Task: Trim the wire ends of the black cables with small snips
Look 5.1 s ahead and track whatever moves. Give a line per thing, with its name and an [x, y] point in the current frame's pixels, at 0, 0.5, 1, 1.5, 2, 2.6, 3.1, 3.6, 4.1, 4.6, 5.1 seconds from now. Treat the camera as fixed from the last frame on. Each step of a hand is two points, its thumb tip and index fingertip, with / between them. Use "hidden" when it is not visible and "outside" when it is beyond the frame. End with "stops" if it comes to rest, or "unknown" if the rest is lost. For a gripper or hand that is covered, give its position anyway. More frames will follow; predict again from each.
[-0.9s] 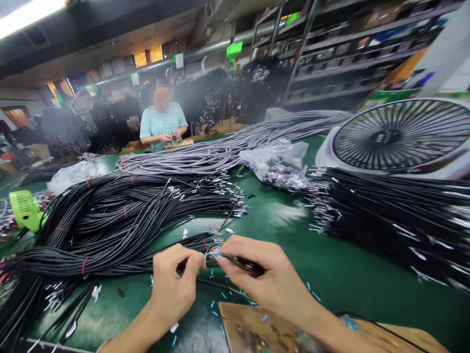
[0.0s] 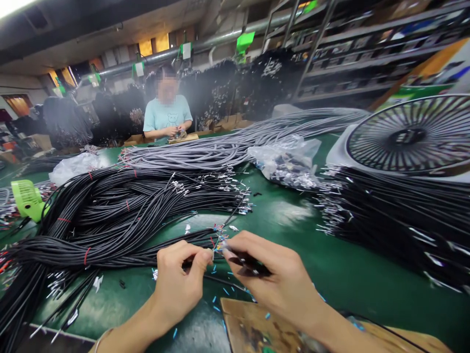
small black snips: [252, 264] [255, 260] [247, 255] [254, 257] [241, 255] [251, 229] [265, 224] [259, 235] [253, 242] [255, 233] [272, 236]
black cable: [188, 262] [188, 261] [192, 266] [187, 258] [187, 258] [180, 231] hidden hidden hidden hidden hidden
black cable: hidden hidden hidden hidden hidden hidden hidden hidden [169, 235] [187, 229] [202, 251]
left hand: [205, 249]/[213, 268] [204, 247]/[212, 267] [214, 257]/[221, 278] [204, 246]/[214, 264] [206, 244]/[213, 262] [187, 232]/[190, 232] [207, 257]/[206, 253] [191, 251]/[193, 247] [165, 236]/[161, 235] [204, 227]/[207, 225] [216, 244]/[222, 234]
right hand: [231, 251]/[222, 257] [231, 252]/[226, 262] [226, 267]/[236, 284] [225, 256]/[217, 246] [219, 251]/[213, 245] [231, 222]/[221, 216] [243, 217]/[233, 215] [238, 227]/[227, 225] [232, 233]/[220, 232] [235, 224]/[224, 222] [240, 225]/[244, 245]

